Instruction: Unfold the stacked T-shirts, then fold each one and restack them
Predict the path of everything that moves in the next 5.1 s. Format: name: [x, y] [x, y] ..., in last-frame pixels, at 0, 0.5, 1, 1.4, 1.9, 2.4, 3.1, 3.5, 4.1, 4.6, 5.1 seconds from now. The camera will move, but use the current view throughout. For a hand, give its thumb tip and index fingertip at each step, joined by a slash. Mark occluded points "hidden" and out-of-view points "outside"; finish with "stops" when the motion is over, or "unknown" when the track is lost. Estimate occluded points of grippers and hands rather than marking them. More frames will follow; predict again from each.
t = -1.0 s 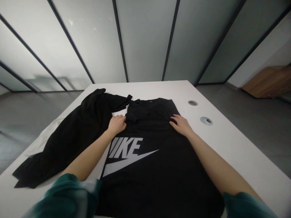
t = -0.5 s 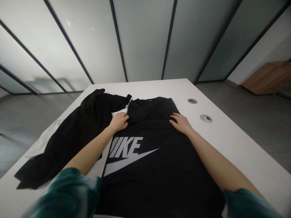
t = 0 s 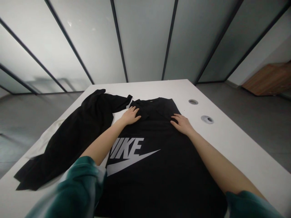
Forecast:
black Nike T-shirt: [156, 151] [157, 148] [156, 145] [155, 138] [154, 127] [154, 120] [155, 116] [156, 117] [159, 127] [156, 140] [157, 132]
left hand: [140, 116]/[138, 110] [143, 113]/[138, 107] [139, 124]/[135, 115] [142, 124]/[137, 115] [138, 117]/[135, 116] [133, 141]/[130, 129] [127, 136]/[131, 130] [121, 138]/[127, 136] [127, 113]/[126, 110] [125, 130]/[127, 123] [123, 110]/[123, 108]
right hand: [170, 121]/[170, 118] [168, 120]/[170, 114] [168, 121]/[169, 114] [162, 124]/[166, 116] [171, 116]/[172, 113] [184, 137]/[183, 130] [186, 135]/[183, 128] [202, 134]/[196, 132] [188, 112]/[189, 109] [186, 129]/[186, 120] [190, 108]/[189, 109]

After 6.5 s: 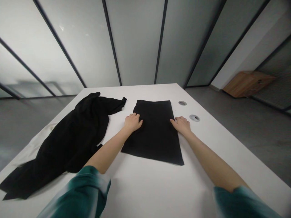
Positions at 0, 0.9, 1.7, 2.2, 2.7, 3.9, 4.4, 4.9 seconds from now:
black Nike T-shirt: [155, 131] [155, 131] [151, 110] [148, 114] [148, 113] [148, 114] [147, 113] [150, 115]
left hand: [143, 121]/[139, 119] [138, 118]/[135, 115] [132, 89]/[133, 93] [128, 115]/[125, 113] [136, 125]/[138, 123] [138, 129]/[140, 124] [136, 123]/[138, 121] [134, 123]/[137, 122]
right hand: [170, 120]/[174, 120] [173, 120]/[174, 120] [176, 94]/[176, 93] [175, 113]/[175, 114] [162, 122]/[161, 120] [158, 129]/[157, 122] [159, 127]/[156, 119] [168, 119]/[165, 118]

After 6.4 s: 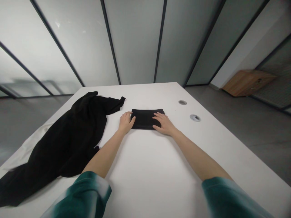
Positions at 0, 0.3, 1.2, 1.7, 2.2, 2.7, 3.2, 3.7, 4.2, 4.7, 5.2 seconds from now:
black Nike T-shirt: [147, 119] [150, 117] [194, 111] stops
right hand: [153, 126]/[152, 119] [153, 125]/[152, 119] [186, 117]/[185, 113] [172, 115]/[171, 112] [165, 119]/[164, 115] stops

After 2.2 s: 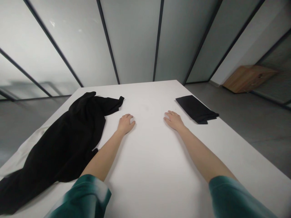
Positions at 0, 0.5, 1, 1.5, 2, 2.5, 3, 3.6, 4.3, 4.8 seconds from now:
black T-shirt with pink lettering: [65, 144] [65, 144] [65, 144] [65, 144] [65, 144] [65, 144] [65, 144] [62, 143] [86, 130] [137, 126]
left hand: [134, 122]/[133, 118] [134, 122]/[133, 118] [134, 122]/[134, 118] [134, 121]/[133, 117] [135, 121]/[134, 116] [135, 121]/[133, 116] [131, 120]/[132, 118] [99, 120]/[100, 120] [120, 94]/[129, 96] [115, 101]/[115, 99]
right hand: [165, 118]/[165, 114] [165, 118]/[164, 114] [165, 118]/[165, 114] [165, 117]/[165, 114] [165, 117]/[165, 114] [165, 118]/[165, 114] [165, 118]/[165, 114] [165, 118]/[165, 115] [157, 122]/[156, 112] [169, 101]/[168, 104]

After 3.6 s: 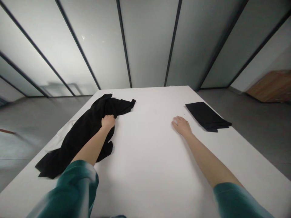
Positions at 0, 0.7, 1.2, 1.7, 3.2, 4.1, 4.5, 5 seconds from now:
black T-shirt with pink lettering: [86, 133] [109, 124] [146, 125] [145, 131] [146, 135] [145, 126] [147, 122] [147, 120]
left hand: [114, 118]/[114, 118] [134, 98]/[141, 100] [129, 103]/[129, 101] [144, 115]/[147, 115] [127, 128]/[129, 127] [139, 123]/[137, 120] [127, 120]/[129, 117] [139, 125]/[137, 123]
right hand: [173, 122]/[173, 119] [165, 125]/[165, 116] [177, 106]/[177, 109] [161, 128]/[157, 117] [181, 130]/[177, 130] [162, 128]/[160, 123] [171, 119]/[172, 117] [162, 124]/[162, 124]

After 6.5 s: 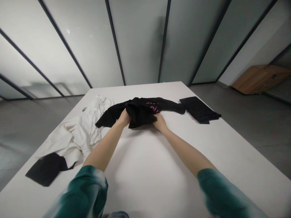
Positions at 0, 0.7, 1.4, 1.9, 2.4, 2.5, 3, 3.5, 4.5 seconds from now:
black T-shirt with pink lettering: [142, 112] [143, 123] [144, 127] [144, 128] [145, 129] [145, 128] [145, 128] [145, 128] [141, 126]
left hand: [133, 105]/[134, 107] [116, 131]/[123, 127] [129, 122]/[131, 119] [131, 115]/[130, 113] [134, 127]/[130, 115] [133, 128]/[130, 116] [133, 128]/[129, 116] [134, 128]/[129, 116] [165, 124]/[167, 118]
right hand: [153, 119]/[151, 115] [173, 124]/[166, 121] [163, 126]/[163, 124] [166, 112]/[164, 112] [163, 121]/[166, 115] [167, 117]/[169, 113] [179, 111]/[185, 111] [185, 105]/[190, 101] [188, 108]/[190, 105]

